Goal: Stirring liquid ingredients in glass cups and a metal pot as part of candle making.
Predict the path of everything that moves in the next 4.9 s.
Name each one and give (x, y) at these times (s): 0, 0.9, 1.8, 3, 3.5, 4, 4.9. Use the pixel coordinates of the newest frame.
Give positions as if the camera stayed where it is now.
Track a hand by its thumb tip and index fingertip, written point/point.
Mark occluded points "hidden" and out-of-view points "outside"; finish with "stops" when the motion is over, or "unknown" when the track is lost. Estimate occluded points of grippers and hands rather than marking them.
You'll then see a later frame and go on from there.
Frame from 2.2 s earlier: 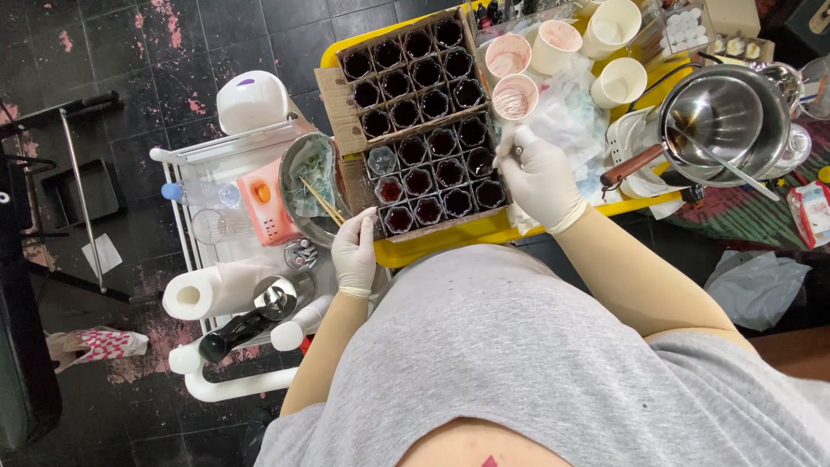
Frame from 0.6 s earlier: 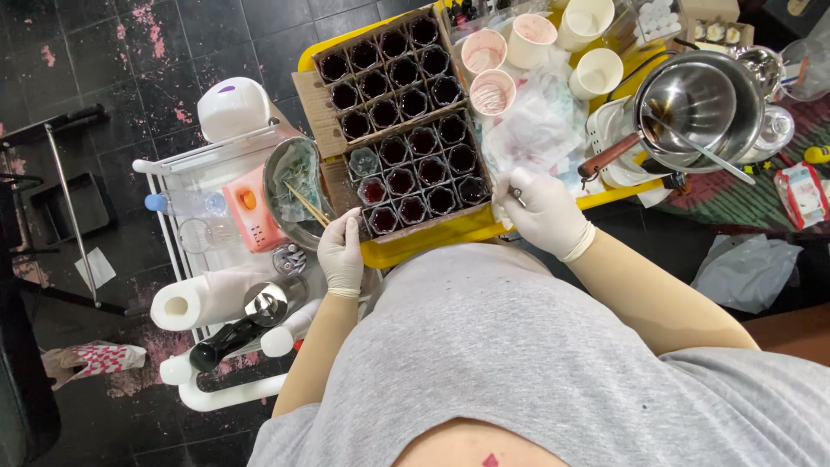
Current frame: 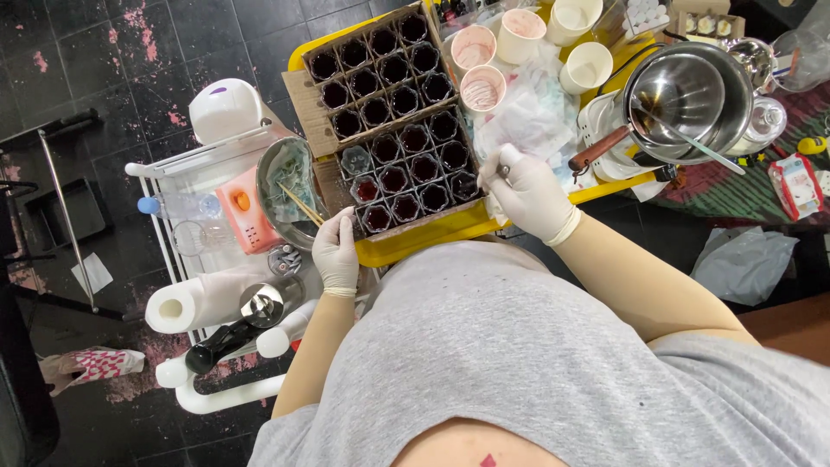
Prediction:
long thin metal stirring spoon: (488, 182) (495, 175) (451, 193) (446, 197) (447, 199) (475, 176) (440, 169)
right hand: (486, 178)/(488, 181) (491, 172)/(494, 171) (450, 195)/(446, 194) (443, 200)/(440, 201) (443, 201)/(442, 203) (465, 170)/(466, 168) (439, 173)/(435, 172)

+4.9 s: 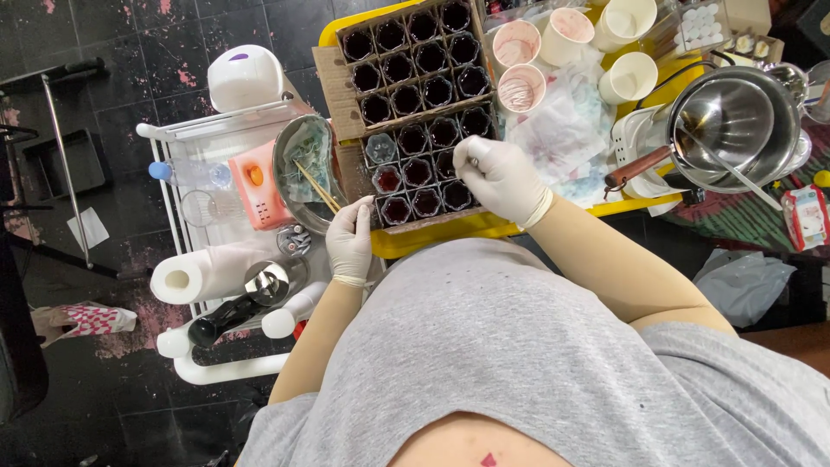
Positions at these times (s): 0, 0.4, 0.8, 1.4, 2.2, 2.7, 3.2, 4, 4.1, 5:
long thin metal stirring spoon: (466, 163) (472, 155) (490, 149) (489, 145) (487, 150) (487, 149) (481, 152) (488, 147) (502, 140) (485, 105)
right hand: (464, 168)/(460, 166) (473, 154)/(471, 154) (482, 146)/(480, 146) (480, 144)/(480, 142) (477, 148)/(476, 148) (480, 146)/(477, 146) (472, 153)/(470, 154) (481, 145)/(478, 144) (493, 133)/(492, 131) (470, 101)/(470, 97)

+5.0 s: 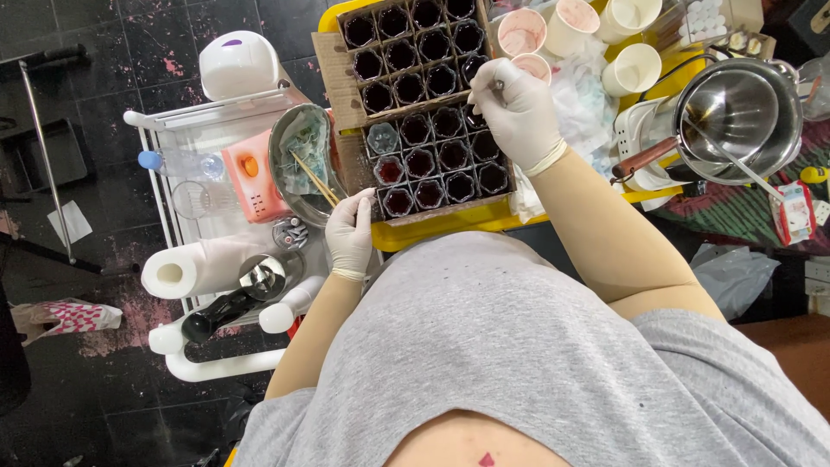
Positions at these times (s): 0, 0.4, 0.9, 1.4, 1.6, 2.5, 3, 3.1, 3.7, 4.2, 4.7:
long thin metal stirring spoon: (490, 97) (488, 102) (489, 106) (479, 113) (470, 121) (465, 119) (467, 118) (464, 120) (455, 143) (488, 122) (493, 121)
right hand: (475, 93)/(476, 88) (480, 97)/(477, 98) (478, 105)/(475, 101) (467, 107)/(468, 106) (460, 120)/(460, 117) (459, 114)/(454, 112) (463, 114)/(460, 113) (460, 115)/(457, 114) (453, 144)/(451, 143) (476, 119)/(477, 115) (486, 116)/(486, 113)

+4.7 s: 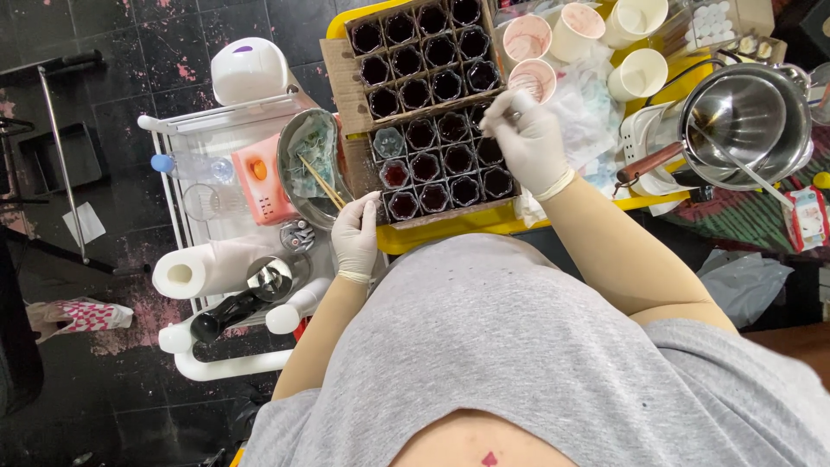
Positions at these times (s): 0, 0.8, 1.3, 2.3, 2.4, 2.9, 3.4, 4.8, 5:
long thin metal stirring spoon: (498, 125) (450, 125) (437, 121) (435, 126) (437, 122) (423, 131) (470, 153) (437, 156) (443, 166)
right hand: (491, 119)/(492, 117) (439, 124)/(433, 113) (423, 117)/(416, 105) (422, 126)/(411, 106) (426, 117)/(416, 97) (412, 133)/(402, 121) (455, 146)/(443, 142) (426, 153)/(417, 146) (433, 167)/(421, 157)

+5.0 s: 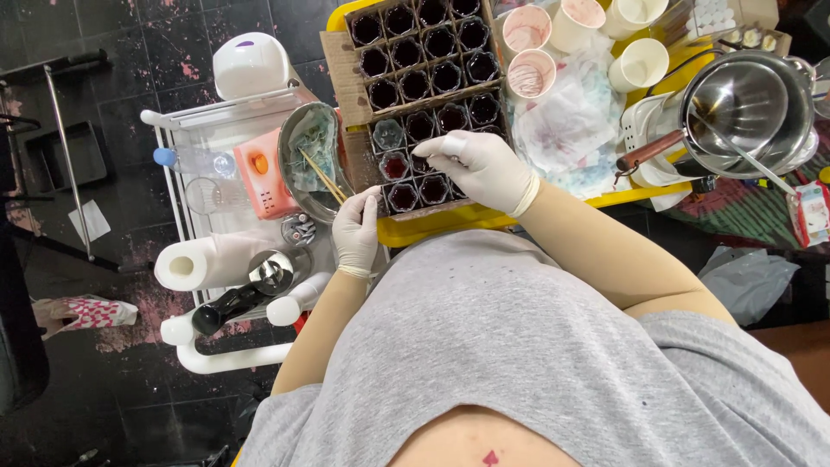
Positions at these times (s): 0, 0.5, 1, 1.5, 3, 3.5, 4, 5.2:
long thin metal stirring spoon: (441, 161) (451, 190) (450, 181) (450, 187) (415, 186) (415, 189) (408, 162) (431, 148)
right hand: (431, 162)/(419, 153) (440, 195)/(431, 189) (439, 182)/(431, 177) (436, 193)/(429, 188) (411, 189)/(401, 183) (408, 193)/(399, 188) (400, 159)/(391, 154) (438, 135)/(430, 120)

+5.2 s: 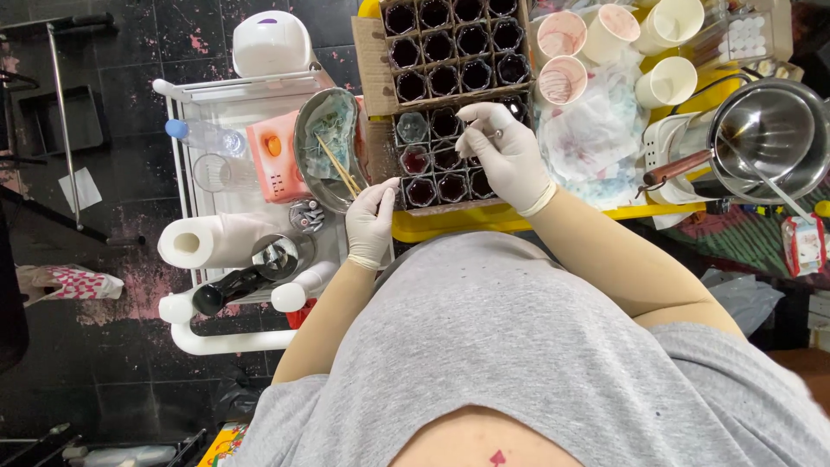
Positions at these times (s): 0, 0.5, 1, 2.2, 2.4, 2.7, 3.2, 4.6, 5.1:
long thin metal stirring spoon: (459, 147) (471, 139) (727, 131) (784, 162) (796, 167) (816, 164) (802, 147) (785, 142) outside
left hand: (391, 192)/(396, 182) (393, 192)/(398, 182) (373, 186)/(378, 178) (586, 186)/(603, 159) (578, 187)/(595, 162) stops
right hand: (468, 134)/(461, 118) (514, 99)/(509, 95) outside outside outside outside outside outside outside

